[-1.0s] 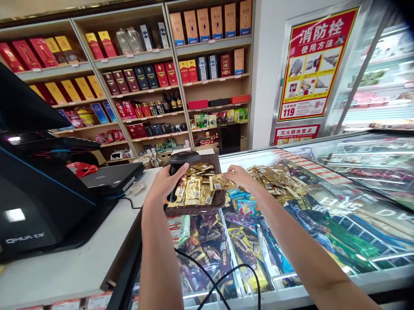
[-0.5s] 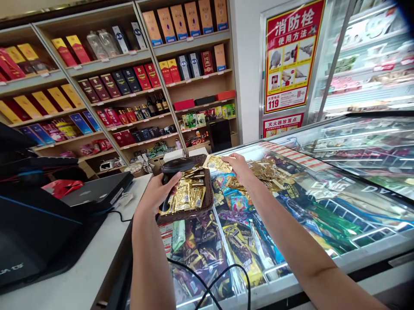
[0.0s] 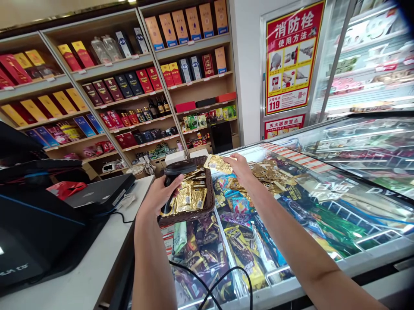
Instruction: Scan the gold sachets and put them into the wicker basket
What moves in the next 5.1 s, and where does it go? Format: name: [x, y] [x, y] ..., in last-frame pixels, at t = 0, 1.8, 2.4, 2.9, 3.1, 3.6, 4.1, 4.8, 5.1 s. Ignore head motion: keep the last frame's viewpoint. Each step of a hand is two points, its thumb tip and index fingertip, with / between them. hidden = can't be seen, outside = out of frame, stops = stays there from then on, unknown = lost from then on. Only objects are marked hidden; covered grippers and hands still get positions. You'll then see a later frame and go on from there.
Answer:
black handheld barcode scanner: [177, 171] [166, 173] [159, 176] [167, 174] [172, 171] [176, 171] [178, 171] [171, 171] [172, 171]
gold sachet: hidden hidden hidden [207, 173] [215, 163] [215, 162] [215, 161] hidden hidden
left hand: [185, 176]/[180, 185] [174, 178]/[171, 187] [168, 179]/[165, 191] [175, 178]/[171, 190] [180, 177]/[175, 188] [184, 177]/[177, 188] [188, 176]/[180, 189] [180, 176]/[174, 187] [180, 177]/[176, 186]
right hand: [222, 159]/[229, 159] [255, 160]/[256, 154] [182, 210]/[183, 188] [209, 169]/[214, 166] [216, 159]/[218, 158] [218, 158]/[220, 156] [217, 159]/[219, 157] [254, 156]/[255, 154] [254, 156]/[251, 156]

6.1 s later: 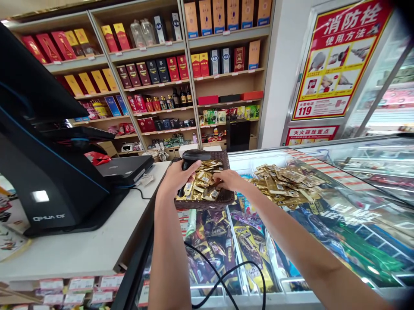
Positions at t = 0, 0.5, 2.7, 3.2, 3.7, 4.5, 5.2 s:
black handheld barcode scanner: [193, 158] [207, 156] [182, 156] [186, 155] [193, 155] [212, 157] [213, 156]
gold sachet: [212, 190] [245, 157] hidden hidden hidden hidden hidden
gold sachet: hidden hidden hidden hidden [240, 170] [253, 161] [242, 153]
left hand: [202, 162]/[193, 174] [216, 165]/[206, 175] [192, 160]/[185, 169] [195, 160]/[188, 171] [202, 161]/[194, 171] [217, 168]/[208, 176] [220, 164]/[209, 174]
right hand: [218, 186]/[217, 185] [249, 152]/[248, 159] unknown

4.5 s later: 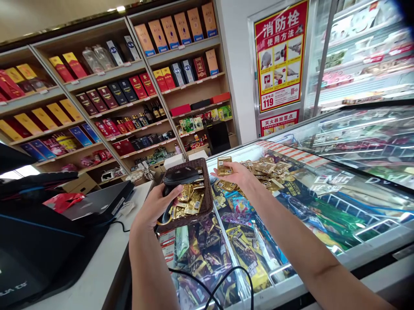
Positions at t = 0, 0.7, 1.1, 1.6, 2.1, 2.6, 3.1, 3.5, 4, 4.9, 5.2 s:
black handheld barcode scanner: [177, 177] [179, 175] [179, 175] [175, 175] [165, 179] [151, 183] [159, 181] [168, 177] [183, 175] [174, 176] [175, 180]
gold sachet: [224, 166] [211, 162] [209, 163] hidden hidden hidden hidden hidden hidden hidden hidden
gold sachet: hidden hidden hidden hidden hidden hidden [186, 187] [211, 166] [220, 162] [263, 159] hidden
left hand: [183, 187]/[179, 196] [186, 182]/[179, 194] [187, 182]/[180, 195] [184, 182]/[177, 193] [173, 184]/[169, 196] [160, 187]/[158, 198] [168, 186]/[164, 199] [177, 184]/[172, 195] [193, 183]/[186, 194] [183, 184]/[176, 194] [183, 186]/[177, 196]

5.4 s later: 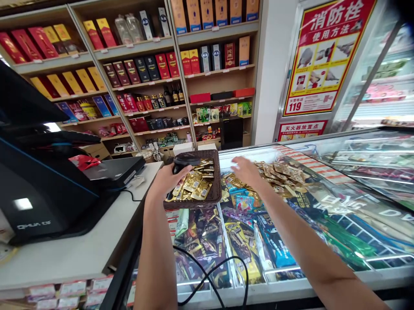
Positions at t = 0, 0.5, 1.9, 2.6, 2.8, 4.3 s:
black handheld barcode scanner: [184, 161] [181, 161] [208, 161] [199, 161] [194, 160] [200, 160]
left hand: [194, 167]/[185, 176] [191, 168]/[183, 176] [215, 172]/[205, 180] [207, 169]/[197, 178] [201, 168]/[193, 176] [205, 170]/[197, 178]
right hand: [234, 167]/[233, 164] [201, 192]/[189, 176] [253, 154]/[249, 158] unknown

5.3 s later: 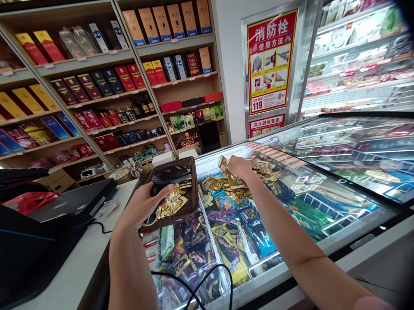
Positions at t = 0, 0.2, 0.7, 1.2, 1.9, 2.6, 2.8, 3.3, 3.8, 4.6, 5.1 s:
black handheld barcode scanner: [166, 177] [165, 177] [144, 182] [136, 185] [169, 179] [173, 178] [174, 178] [166, 177] [150, 181] [126, 189] [150, 182]
gold sachet: hidden hidden hidden hidden [212, 169] [216, 170] [218, 169] [243, 157] hidden hidden hidden
gold sachet: hidden hidden hidden hidden hidden hidden hidden hidden hidden [152, 205] [206, 177]
left hand: [175, 186]/[167, 196] [173, 185]/[165, 195] [152, 188]/[148, 200] [145, 189]/[142, 204] [176, 188]/[169, 197] [181, 187]/[172, 198] [181, 187]/[172, 197] [176, 186]/[168, 195] [158, 189]/[150, 202] [135, 191]/[134, 203] [157, 190]/[153, 201]
right hand: [228, 165]/[230, 163] [227, 174]/[226, 169] [193, 184]/[193, 183] unknown

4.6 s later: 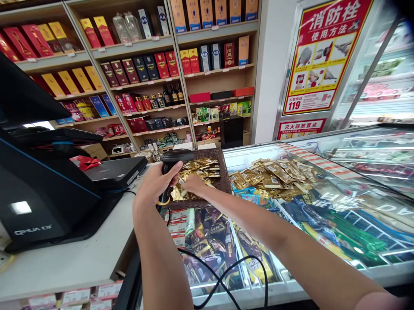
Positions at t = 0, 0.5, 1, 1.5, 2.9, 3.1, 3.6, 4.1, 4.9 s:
black handheld barcode scanner: [175, 159] [197, 157] [222, 166] [222, 164] [188, 162] [190, 161] [200, 159] [205, 161] [210, 159]
gold sachet: [182, 183] [242, 165] [251, 170] [252, 170] hidden hidden hidden hidden hidden
gold sachet: hidden hidden hidden hidden hidden [200, 175] [242, 168] [238, 163] [245, 161]
left hand: [184, 162]/[178, 175] [205, 165]/[197, 176] [229, 175]/[215, 184] [230, 173]/[214, 183] [196, 168]/[188, 180] [198, 168]/[189, 180] [207, 169]/[196, 180] [213, 170]/[201, 179] [217, 169]/[203, 179]
right hand: [184, 188]/[186, 185] [245, 148]/[242, 152] [246, 153]/[253, 161] [248, 152]/[255, 161] [204, 199]/[200, 189] [205, 182]/[205, 178] [245, 161]/[250, 159] [245, 167]/[248, 162] [246, 164]/[249, 157]

